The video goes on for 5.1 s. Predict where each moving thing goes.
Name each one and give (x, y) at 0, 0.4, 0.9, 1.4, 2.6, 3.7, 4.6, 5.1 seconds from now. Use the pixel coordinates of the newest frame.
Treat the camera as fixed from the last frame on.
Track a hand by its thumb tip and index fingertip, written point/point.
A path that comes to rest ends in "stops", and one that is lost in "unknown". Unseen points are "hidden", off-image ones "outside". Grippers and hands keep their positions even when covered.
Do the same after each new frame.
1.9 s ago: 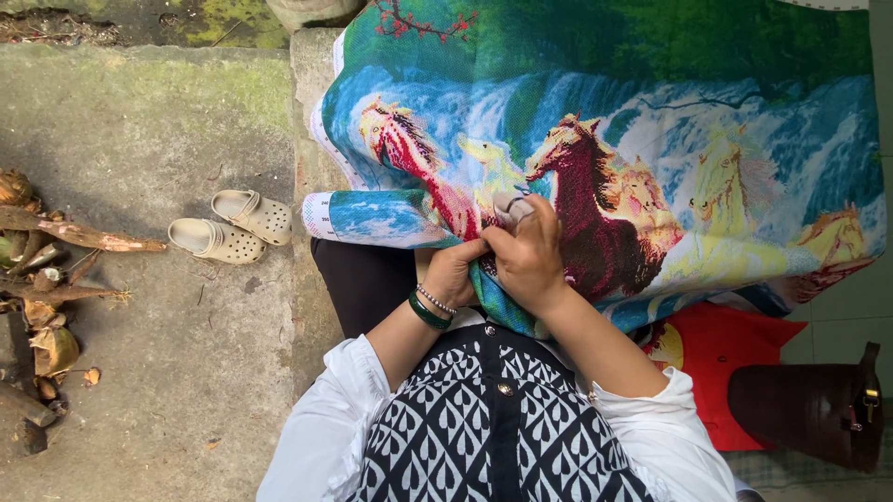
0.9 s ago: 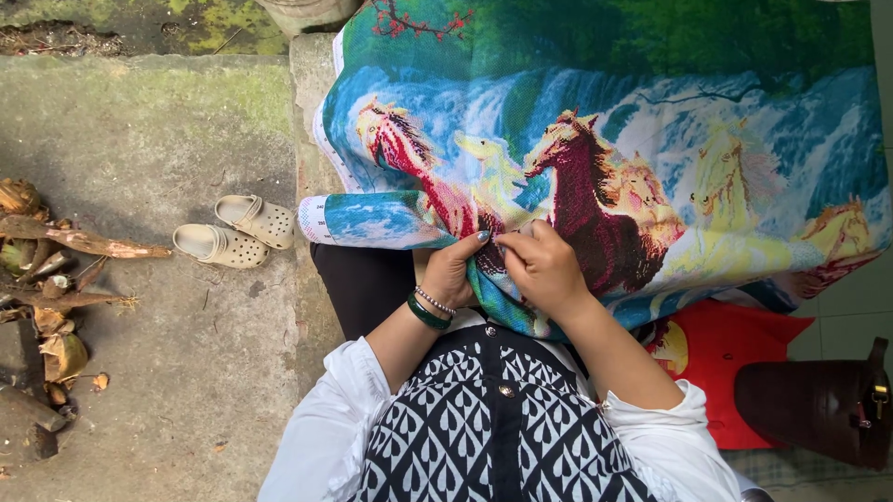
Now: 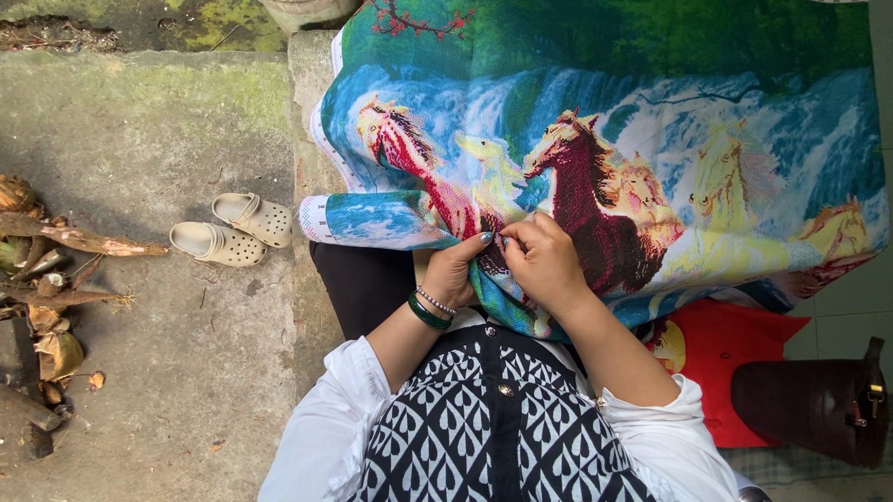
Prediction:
embroidery needle with dark thread: (498, 236) (499, 236) (500, 235) (499, 235) (548, 230) (501, 237) stops
right hand: (511, 238)/(502, 232) (511, 234)/(503, 231) (510, 233)/(505, 230) (508, 233)/(504, 230) (563, 232)/(551, 231) (512, 242)/(504, 235) stops

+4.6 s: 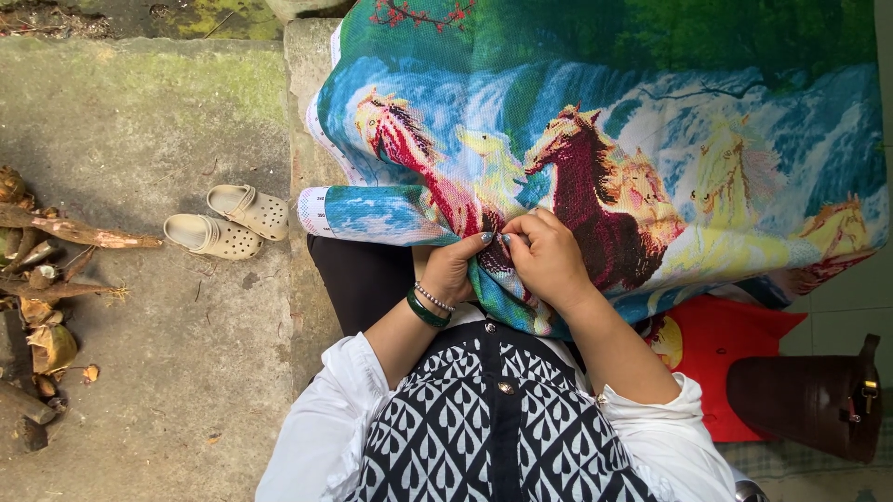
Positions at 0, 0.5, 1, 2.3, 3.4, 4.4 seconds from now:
right hand: (511, 236)/(506, 229) (514, 238)/(509, 232) (509, 233)/(505, 228) (494, 237)/(492, 241) (515, 238)/(508, 230) (515, 236)/(509, 230)

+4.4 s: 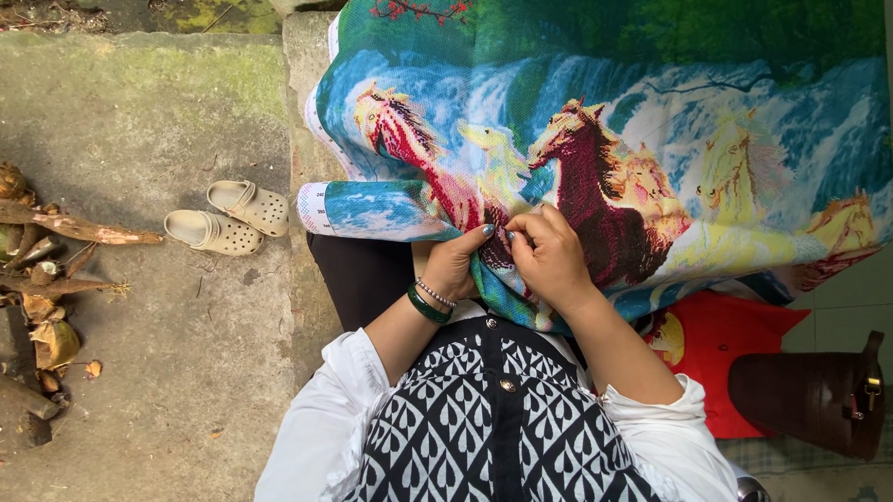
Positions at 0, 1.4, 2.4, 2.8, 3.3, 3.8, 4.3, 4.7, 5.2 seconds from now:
embroidery needle with dark thread: (504, 230) (507, 223) (578, 164) (501, 234) stops
left hand: (499, 225)/(493, 214) (505, 228)/(499, 218) (498, 227)/(492, 218) (501, 231)/(496, 220) (502, 233)/(495, 218) (501, 232)/(496, 221) (509, 231)/(501, 220) (511, 236)/(501, 222) (514, 240)/(502, 223)
right hand: (517, 233)/(511, 227) (517, 225)/(513, 218) (589, 157)/(585, 159) (519, 236)/(504, 233) (517, 234)/(506, 228) (516, 227)/(509, 228) (506, 208)/(508, 219) (506, 211)/(498, 224) (507, 218)/(508, 232)

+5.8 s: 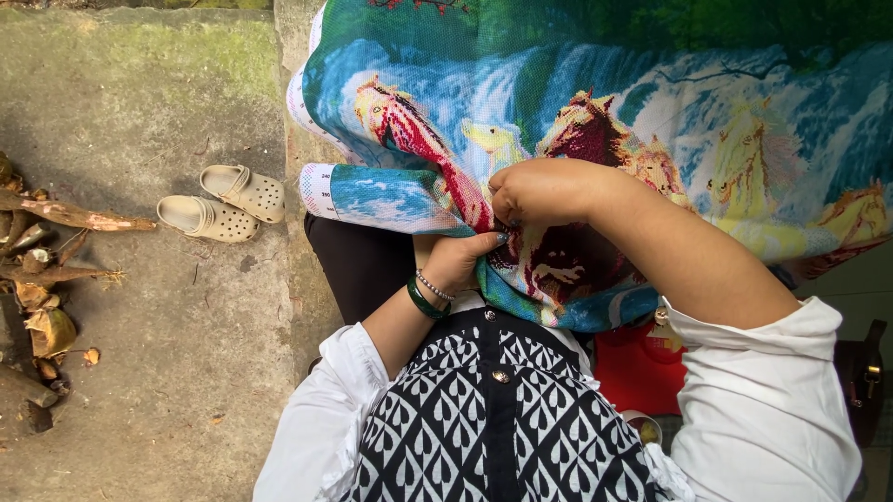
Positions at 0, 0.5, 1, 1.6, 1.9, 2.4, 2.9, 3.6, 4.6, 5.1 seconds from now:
embroidery needle with dark thread: (501, 223) (501, 217) (485, 248) (464, 319) (538, 256) (501, 245) (509, 233) stops
left hand: (519, 240)/(506, 217) (498, 226)/(490, 207) (477, 221)/(483, 220) (500, 218)/(495, 214) (509, 221)/(503, 214) (499, 222)/(497, 212) (506, 223)/(501, 214) (509, 225)/(501, 209) stops
right hand: (514, 214)/(512, 228) (521, 215)/(500, 217) (491, 257)/(481, 259) (481, 324)/(464, 322) (555, 257)/(540, 256) (516, 248)/(507, 245) (523, 241)/(514, 232) (523, 235)/(513, 227) (523, 236)/(514, 229) (525, 229)/(514, 223)

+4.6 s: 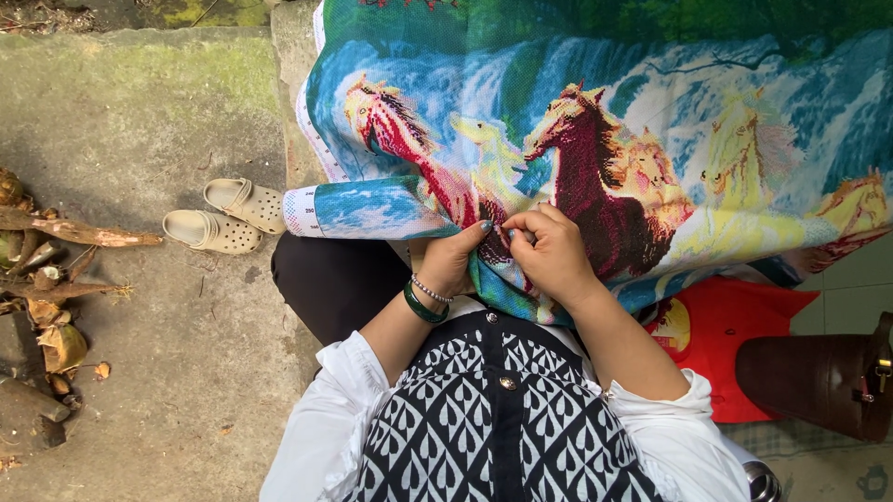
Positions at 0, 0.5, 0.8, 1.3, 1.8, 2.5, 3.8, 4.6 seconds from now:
embroidery needle with dark thread: (502, 229) (501, 228) (503, 227) (524, 236) (506, 229) (500, 225) (511, 228) (550, 213)
right hand: (515, 235)/(506, 227) (518, 227)/(506, 221) (517, 227)/(504, 221) (525, 227)/(516, 234) (523, 233)/(511, 232) (514, 227)/(505, 222) (523, 227)/(517, 228) (560, 200)/(559, 201)

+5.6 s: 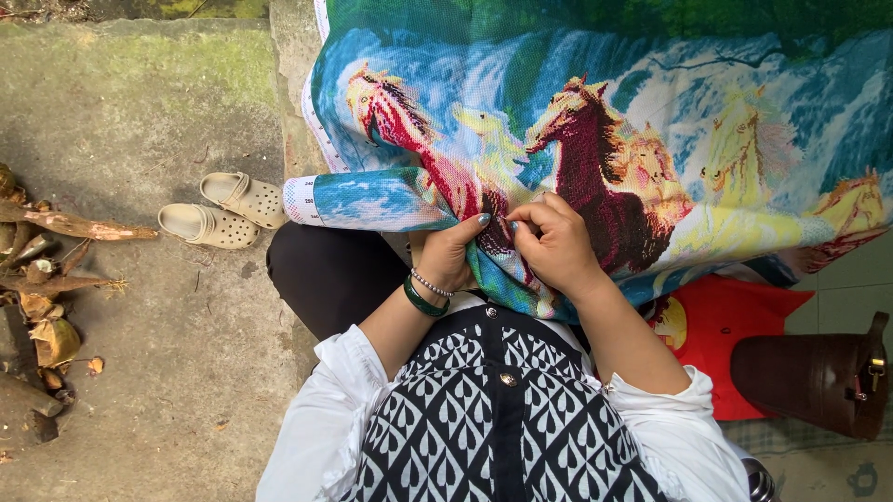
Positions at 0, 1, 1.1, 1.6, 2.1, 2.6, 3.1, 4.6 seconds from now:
embroidery needle with dark thread: (505, 220) (499, 220) (500, 218) (503, 220) (504, 222) (464, 264) (448, 301) (500, 224)
left hand: (499, 215)/(491, 202) (500, 215)/(495, 204) (501, 217)/(497, 208) (504, 219)/(500, 211) (498, 224)/(493, 210) (476, 224)/(479, 230) (492, 212)/(488, 211) (497, 220)/(493, 207)
right hand: (519, 223)/(511, 217) (512, 211)/(505, 215) (512, 209)/(503, 214) (514, 213)/(505, 216) (519, 225)/(506, 218) (465, 268)/(465, 268) (462, 303)/(447, 301) (519, 230)/(506, 221)

